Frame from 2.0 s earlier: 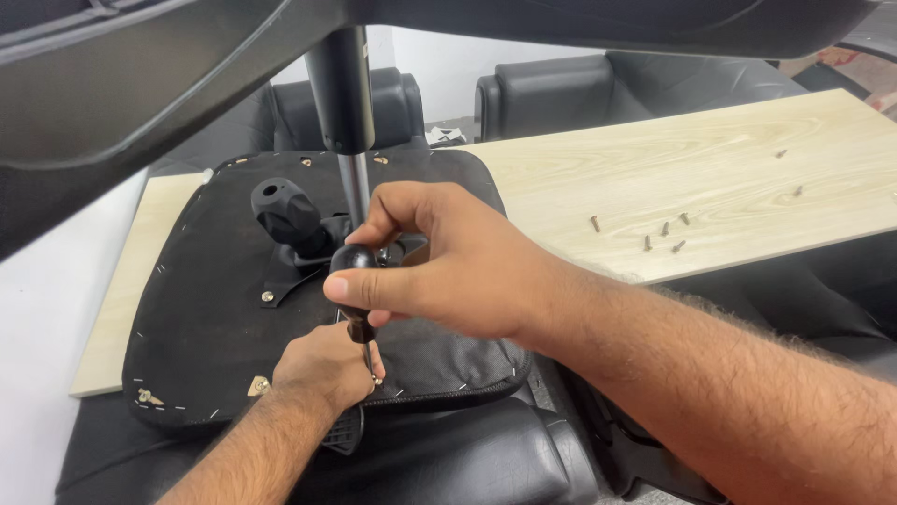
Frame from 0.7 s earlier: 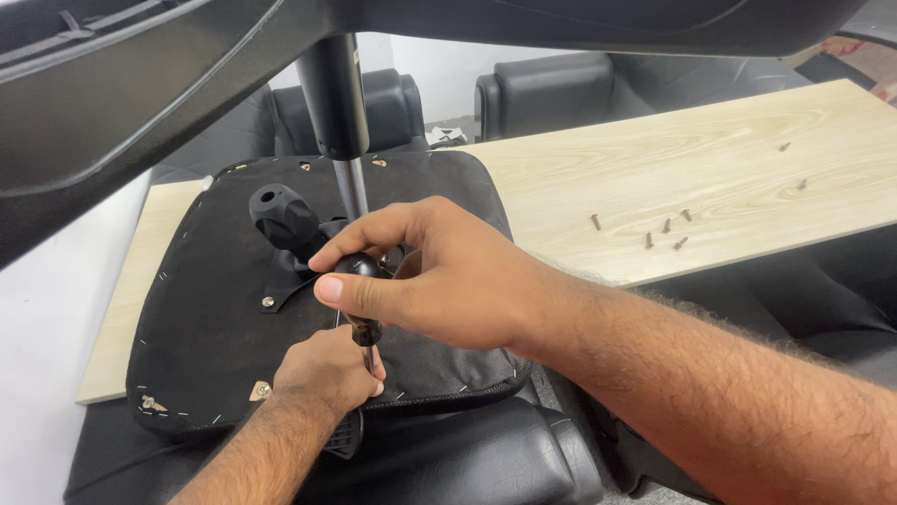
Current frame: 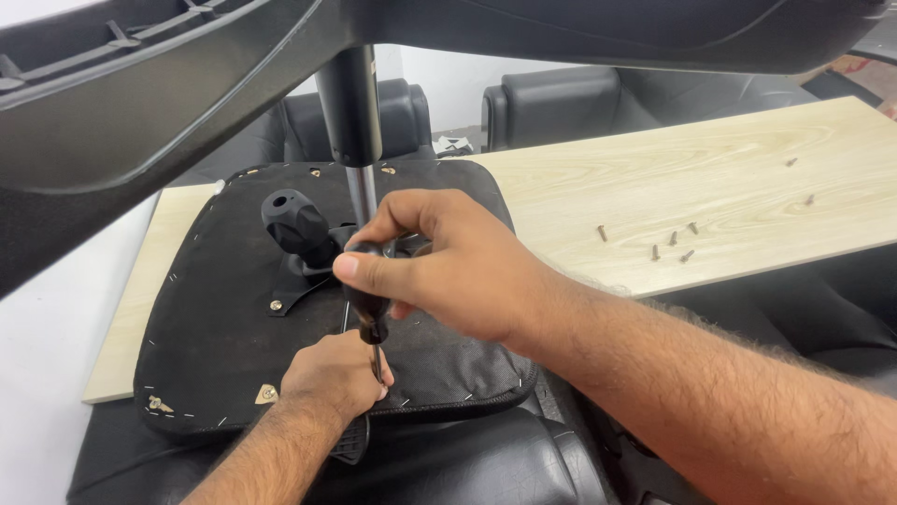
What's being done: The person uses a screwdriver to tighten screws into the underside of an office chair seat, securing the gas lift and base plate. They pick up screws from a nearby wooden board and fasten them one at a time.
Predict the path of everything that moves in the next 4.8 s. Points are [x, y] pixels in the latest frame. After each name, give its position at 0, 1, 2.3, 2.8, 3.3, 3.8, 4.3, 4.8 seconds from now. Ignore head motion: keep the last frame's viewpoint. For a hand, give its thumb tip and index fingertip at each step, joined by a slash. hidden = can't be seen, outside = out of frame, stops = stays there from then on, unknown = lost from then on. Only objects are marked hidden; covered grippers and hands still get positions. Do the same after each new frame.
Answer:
black-handled screwdriver: [371, 323] [369, 333] [383, 336] [369, 338] [374, 326] [364, 331] [366, 337] [360, 347]
right hand: [341, 264]/[357, 269] [360, 292]/[352, 270] [367, 318]/[363, 287] [345, 314]/[326, 271] [350, 299]/[387, 271] [339, 286]/[342, 261] [338, 303]/[345, 271] [332, 322]/[316, 262]

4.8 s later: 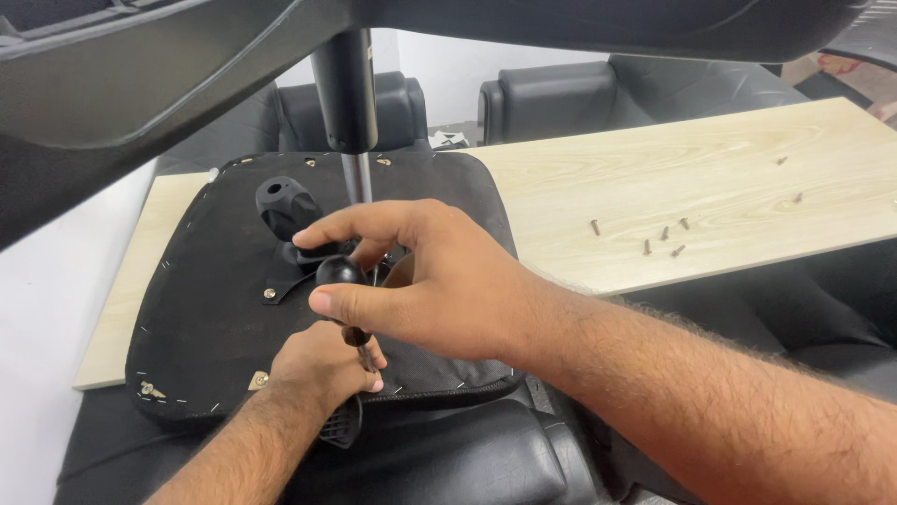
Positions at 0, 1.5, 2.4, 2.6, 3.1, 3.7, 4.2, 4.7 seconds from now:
black-handled screwdriver: [355, 334] [349, 335] [349, 335] [318, 299] [329, 295] [330, 294] [365, 331] [354, 335]
left hand: [377, 384]/[374, 373] [376, 386]/[376, 377] [375, 380]/[374, 374] [375, 373]/[369, 366] [369, 387]/[358, 361] [401, 391]/[393, 354] [373, 396]/[368, 377] [387, 389]/[376, 378]
right hand: [326, 308]/[312, 250] [297, 324]/[298, 275] [294, 335]/[296, 271] [291, 352]/[298, 284] [294, 346]/[316, 280] [291, 342]/[333, 282] [325, 314]/[306, 282] [302, 330]/[330, 273]

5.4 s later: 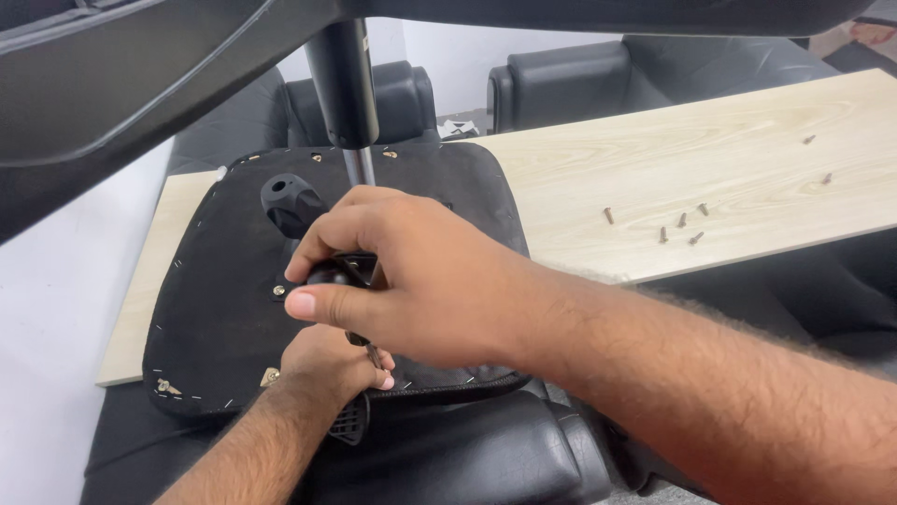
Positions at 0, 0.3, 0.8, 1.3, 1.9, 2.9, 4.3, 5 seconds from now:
black-handled screwdriver: [355, 335] [365, 318] [376, 311] [372, 330] [391, 318] [383, 320] [371, 321] [397, 318]
left hand: [391, 388]/[381, 371] [390, 385]/[384, 368] [394, 384]/[389, 371] [392, 385]/[387, 371] [386, 361]/[397, 367] [390, 372]/[396, 365] stops
right hand: [290, 317]/[299, 281] [324, 283]/[339, 264] [327, 261]/[365, 242] [357, 320]/[346, 268] [374, 292]/[365, 248] [388, 292]/[355, 270] [383, 289]/[337, 282] [392, 304]/[373, 268]

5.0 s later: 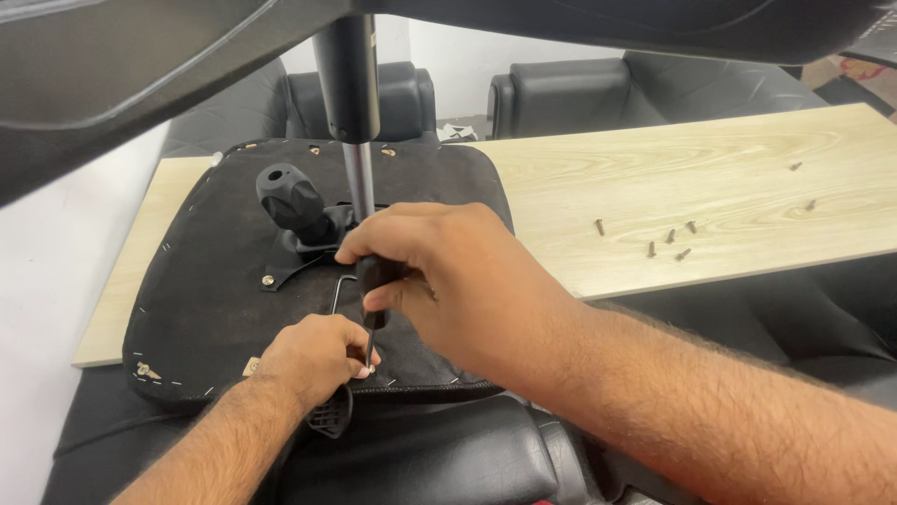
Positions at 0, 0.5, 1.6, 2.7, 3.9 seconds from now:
black-handled screwdriver: [374, 311] [451, 260] [725, 344] [606, 306] [555, 382]
small metal screw: [650, 250] [650, 250] [650, 250] [593, 301] [526, 379]
left hand: [366, 372]/[372, 365] [367, 367]/[368, 357] [313, 377]/[316, 365] [461, 484]/[466, 465] [416, 350]/[437, 368]
right hand: [370, 297]/[352, 260] [486, 205]/[481, 178] [653, 295]/[651, 278] [591, 305]/[586, 300] [527, 384]/[528, 374]

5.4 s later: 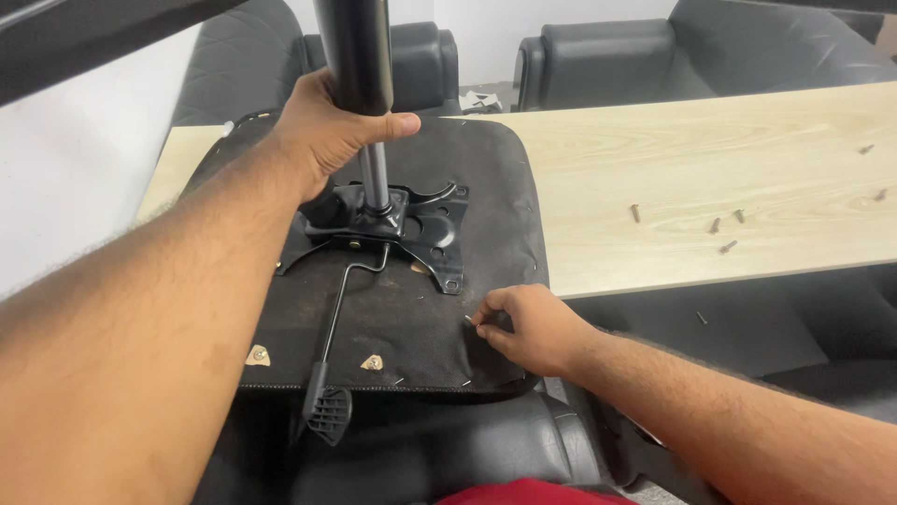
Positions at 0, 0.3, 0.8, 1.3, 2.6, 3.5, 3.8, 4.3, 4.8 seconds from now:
black-handled screwdriver: hidden hidden [552, 367] [537, 328] [537, 313] [486, 216] [480, 216] [455, 164] [453, 168]
small metal screw: [469, 320] [472, 317] [466, 299] [455, 274] [458, 264] [453, 272] [451, 272] [451, 272] [438, 277]
left hand: [414, 126]/[388, 98] [418, 98]/[387, 100] [414, 104]/[386, 106] [389, 151]/[345, 136] [457, 278]/[450, 274] [452, 268]/[452, 265] [451, 273]/[445, 279] stops
right hand: [483, 333]/[481, 323] [483, 332]/[482, 323] [476, 309]/[477, 311] [463, 269]/[464, 279] [465, 262]/[473, 264] [462, 178]/[466, 121] [459, 185]/[458, 137] [457, 144]/[447, 97] [453, 144]/[451, 101]

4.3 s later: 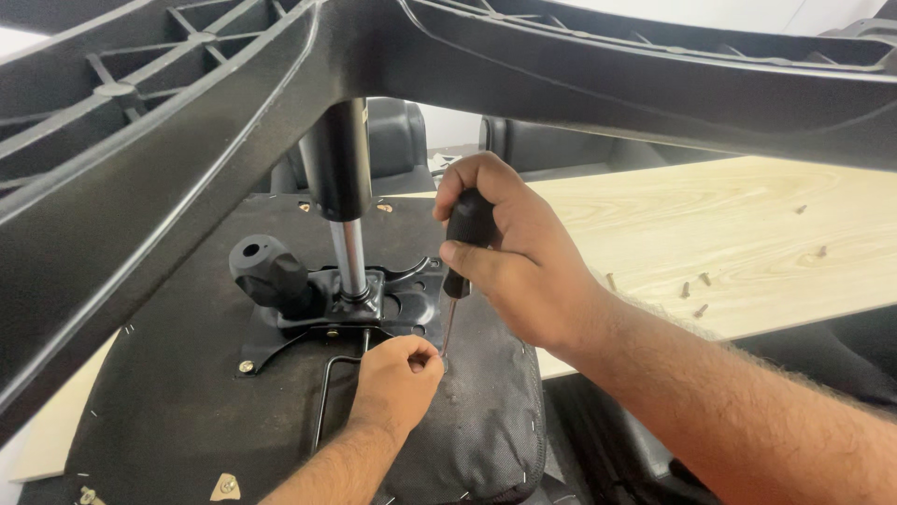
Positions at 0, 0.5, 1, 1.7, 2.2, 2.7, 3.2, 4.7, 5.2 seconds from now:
black-handled screwdriver: [457, 281] [453, 283] [457, 279] [465, 276] [461, 294] [453, 314] [464, 296] [444, 300] [449, 290]
small metal screw: [440, 359] [426, 365] [428, 364] [430, 356] [435, 360] [428, 372] [437, 363] stops
right hand: [457, 259]/[445, 214] [451, 257]/[449, 217] [453, 249]/[454, 211] [466, 249]/[464, 207] [457, 277]/[450, 240] [451, 298]/[443, 258] [463, 282]/[459, 242] [433, 277]/[429, 236] [425, 266]/[427, 204]

